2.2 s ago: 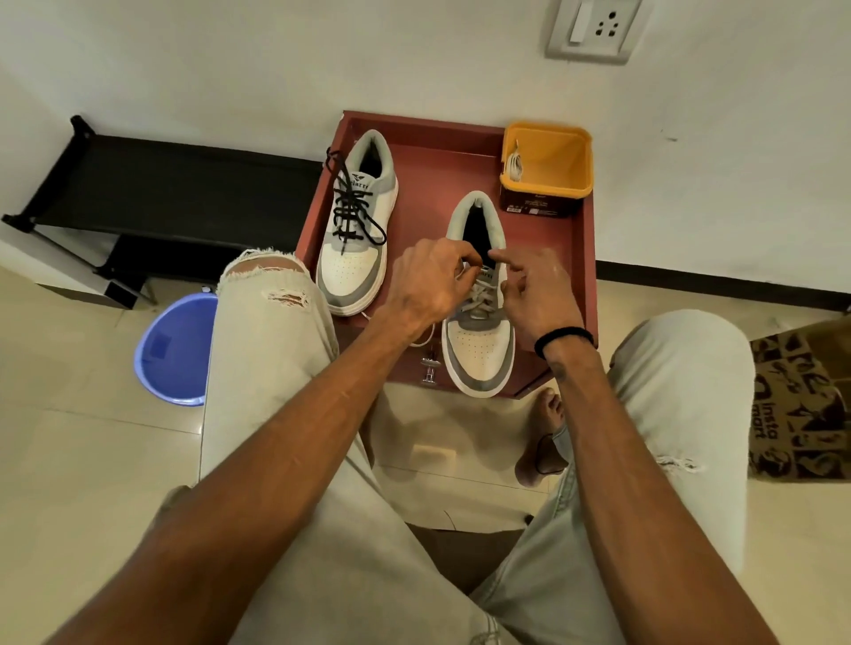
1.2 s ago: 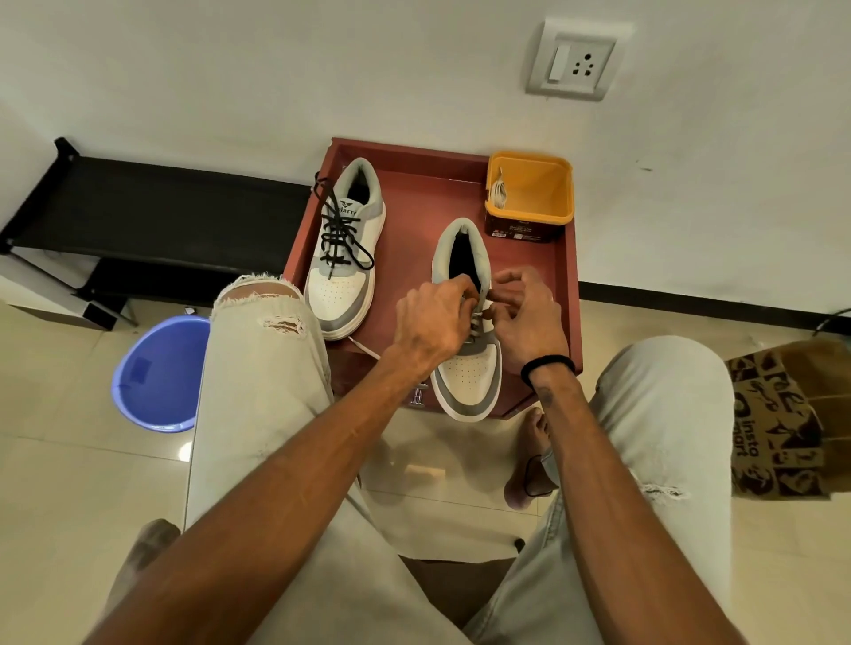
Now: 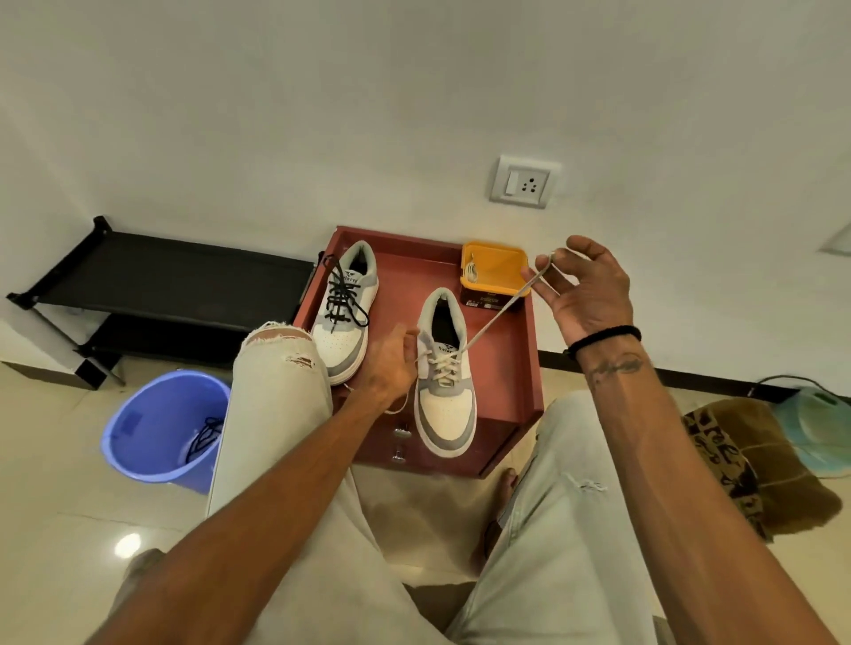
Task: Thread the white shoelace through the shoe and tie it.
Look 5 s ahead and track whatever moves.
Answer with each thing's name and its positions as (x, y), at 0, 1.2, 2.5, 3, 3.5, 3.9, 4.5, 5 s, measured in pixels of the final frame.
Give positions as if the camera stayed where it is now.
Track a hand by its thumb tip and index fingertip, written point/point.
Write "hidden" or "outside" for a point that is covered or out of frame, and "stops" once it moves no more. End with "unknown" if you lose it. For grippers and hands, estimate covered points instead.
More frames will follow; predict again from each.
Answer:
white shoelace: (452, 359) (444, 354) (436, 357) (432, 356) (427, 344) (426, 346) (432, 348) (440, 345)
left hand: (411, 351)/(418, 335) (433, 335)/(427, 333) (431, 338)/(422, 338) (416, 337)/(415, 334) (315, 300)/(324, 295) (373, 332)/(368, 347) (437, 346)/(437, 330) (414, 334)/(408, 325)
right hand: (549, 265)/(566, 245) (457, 330)/(450, 330) (434, 335)/(429, 339) (428, 335)/(423, 334) (444, 367)/(445, 343) (450, 364)/(467, 321) (429, 374)/(448, 347) (481, 338)/(479, 330)

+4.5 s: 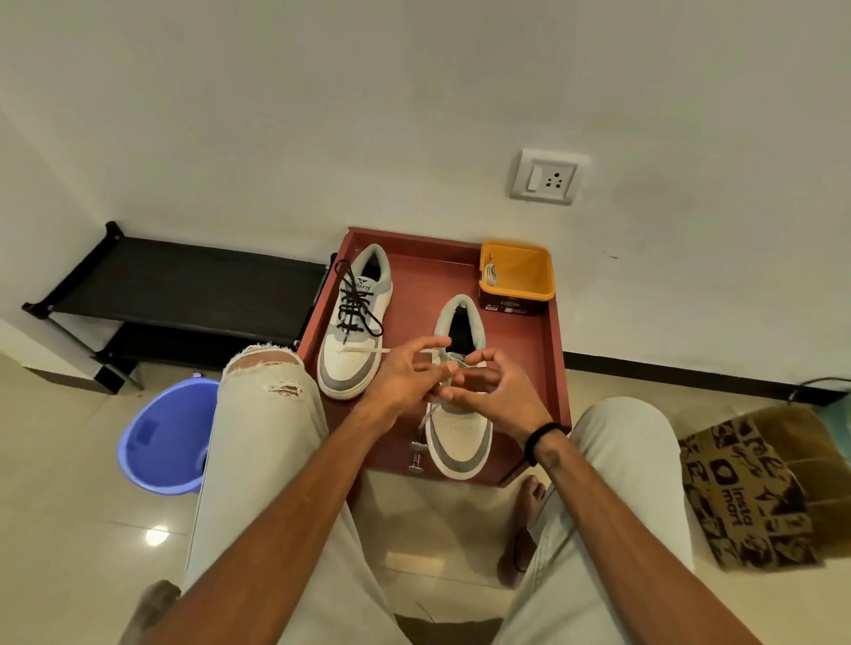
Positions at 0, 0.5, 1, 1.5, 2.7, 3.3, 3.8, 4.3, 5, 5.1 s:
white and grey sneaker: (459, 404) (459, 404) (459, 404) (459, 404) (462, 393) (461, 389) stops
white shoelace: (449, 368) (457, 365) (465, 370) (461, 367) (470, 374) (458, 372) (471, 371) stops
left hand: (454, 365)/(454, 348) (430, 351)/(423, 341) (476, 361)/(474, 335) (466, 347)/(471, 339) (474, 355)/(475, 351) (425, 362)/(429, 365) (408, 344)/(409, 350) (468, 349)/(462, 341) stops
right hand: (446, 396)/(466, 366) (502, 357)/(500, 348) (483, 358)/(479, 352) (472, 344)/(480, 333) (486, 355)/(492, 339) (556, 310)/(560, 295) (647, 315)/(647, 291) (455, 402)/(480, 334) (455, 400)/(479, 340) (469, 385)/(478, 344)

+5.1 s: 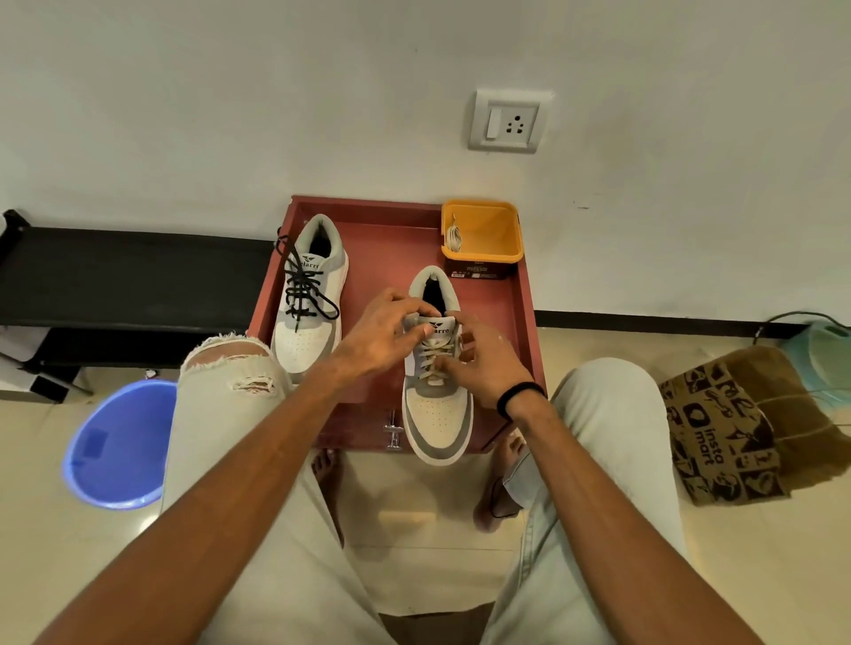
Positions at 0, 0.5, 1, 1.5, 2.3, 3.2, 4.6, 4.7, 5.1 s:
left hand: (428, 329)/(431, 313) (443, 373)/(403, 320) (433, 354)/(408, 333) (435, 338)/(411, 323) (399, 325)/(396, 348) (425, 285)/(425, 271) (432, 296)/(433, 325) (433, 295)/(430, 326) (433, 317)/(435, 316)
right hand: (437, 363)/(443, 317) (436, 366)/(461, 318) (437, 350)/(454, 340) (446, 336)/(453, 340) (460, 336)/(463, 340) (487, 301)/(473, 273) (453, 338)/(450, 326) (459, 333)/(455, 325) (449, 334)/(447, 324)

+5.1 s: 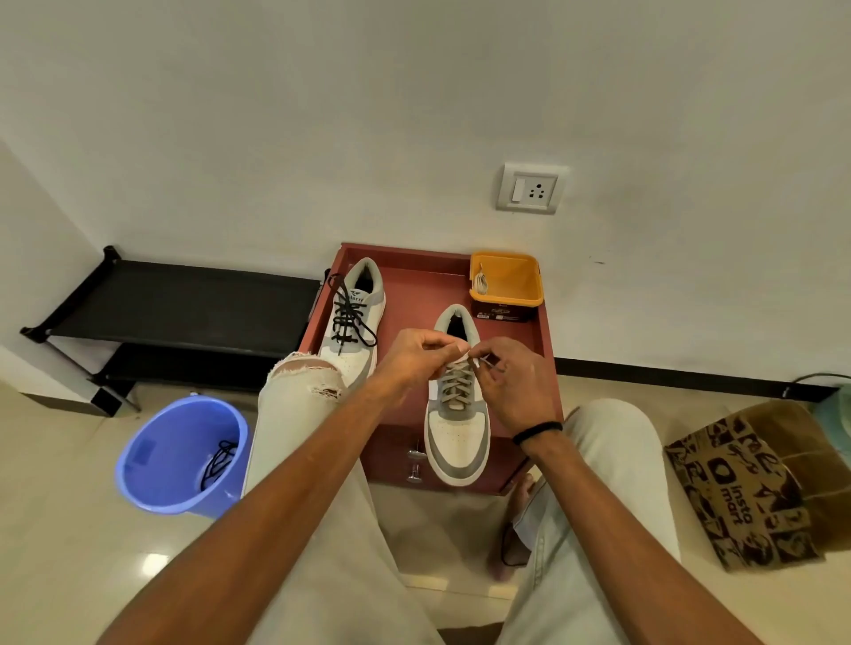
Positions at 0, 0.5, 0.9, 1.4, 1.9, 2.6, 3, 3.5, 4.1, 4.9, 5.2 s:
left hand: (462, 347)/(464, 347) (394, 329)/(400, 329) (408, 339)/(415, 340) (381, 342)/(386, 339) (436, 369)/(429, 353) (422, 372)/(416, 374) (435, 376)/(440, 387) (452, 367)/(450, 357) (446, 362)/(448, 356) (456, 364)/(455, 338) (448, 356)/(441, 336)
right hand: (475, 362)/(474, 354) (514, 376)/(521, 373) (455, 382)/(470, 381) (508, 385)/(516, 393) (475, 374)/(482, 361) (496, 371)/(488, 369) (487, 395)/(487, 398) (479, 355)/(476, 352) (476, 355)/(478, 351) (457, 364)/(459, 357) (461, 355)/(457, 348)

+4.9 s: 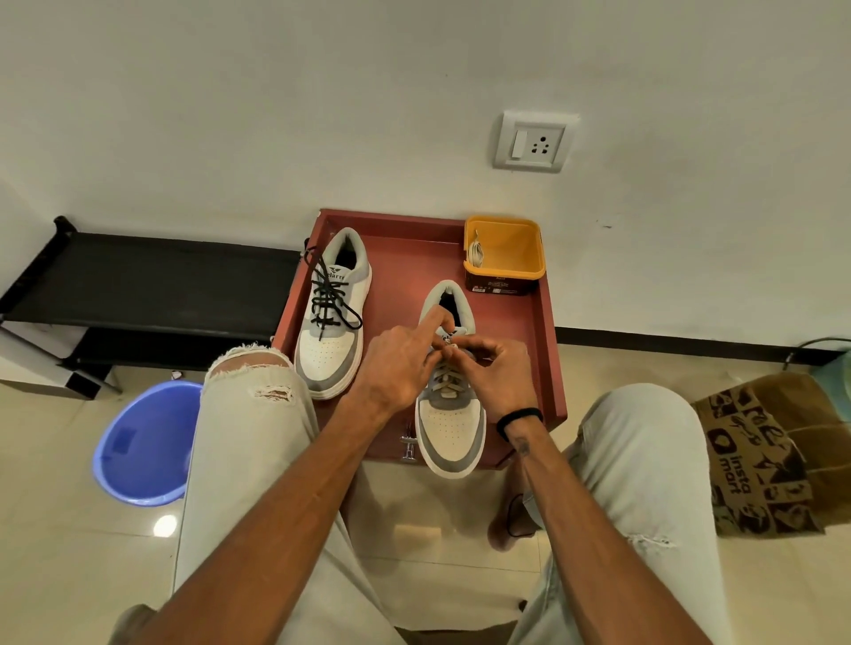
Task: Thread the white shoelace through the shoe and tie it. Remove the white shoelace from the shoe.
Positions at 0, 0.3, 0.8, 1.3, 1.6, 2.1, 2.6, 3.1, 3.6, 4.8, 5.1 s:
white and grey sneaker: (449, 383) (449, 383) (449, 383) (449, 383) (449, 383) (449, 383) (449, 383) (449, 381) (447, 384) (414, 335) (384, 329)
white and grey sneaker: (334, 313) (334, 313) (334, 313) (334, 313) (334, 313) (334, 313) (334, 313) (334, 313) (334, 313) (330, 291) (261, 295)
white shoelace: (448, 364) (446, 361) (446, 360) (440, 360) (442, 363) (446, 360) (447, 358) (325, 301) stops
left hand: (449, 350)/(448, 322) (440, 341)/(432, 319) (444, 339)/(433, 318) (436, 330)/(440, 324) (442, 338)/(438, 327) (432, 329)/(404, 311) (409, 334)/(380, 319) (418, 361)/(416, 346) (430, 381)/(418, 358) (365, 347)/(299, 330) (308, 349)/(233, 340)
right hand: (450, 349)/(453, 341) (455, 340)/(450, 332) (450, 348)/(449, 342) (450, 343)/(456, 340) (451, 348)/(454, 339) (461, 359)/(466, 359) (471, 361)/(479, 368) (444, 387)/(469, 363) (430, 420)/(452, 385) (404, 364)/(437, 333) (379, 359)/(407, 328)

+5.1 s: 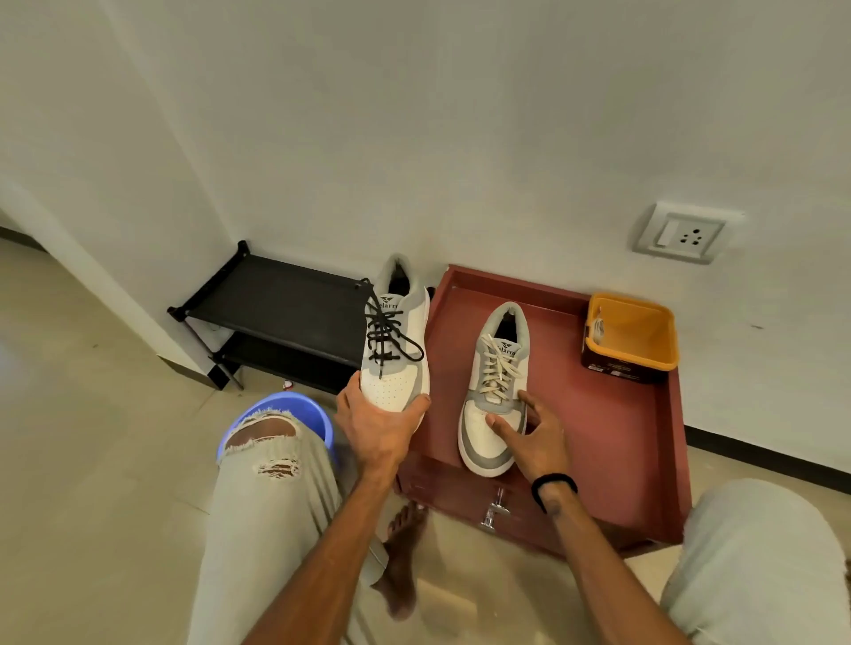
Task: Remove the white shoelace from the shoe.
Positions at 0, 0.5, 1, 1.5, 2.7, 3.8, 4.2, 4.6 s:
white and grey sneaker: (495, 390) (444, 373) stops
white and grey sneaker: (395, 339) (389, 342) (481, 368) (571, 435) (560, 459) stops
black shoelace: (386, 330) (386, 330) (386, 330) (386, 330) (558, 432) (571, 428) (571, 425) (580, 415)
left hand: (426, 397)/(361, 374) (422, 405)/(358, 377) (503, 446)/(436, 394) (603, 520)/(525, 451) (552, 427)/(553, 396) (560, 411)/(569, 401) stops
right hand: (487, 420)/(516, 393) (441, 409)/(463, 378) (519, 391)/(509, 388) (565, 504)/(588, 453) (574, 416)/(582, 409) (594, 408)/(599, 403) (608, 392)/(616, 387) (635, 364)/(645, 363)

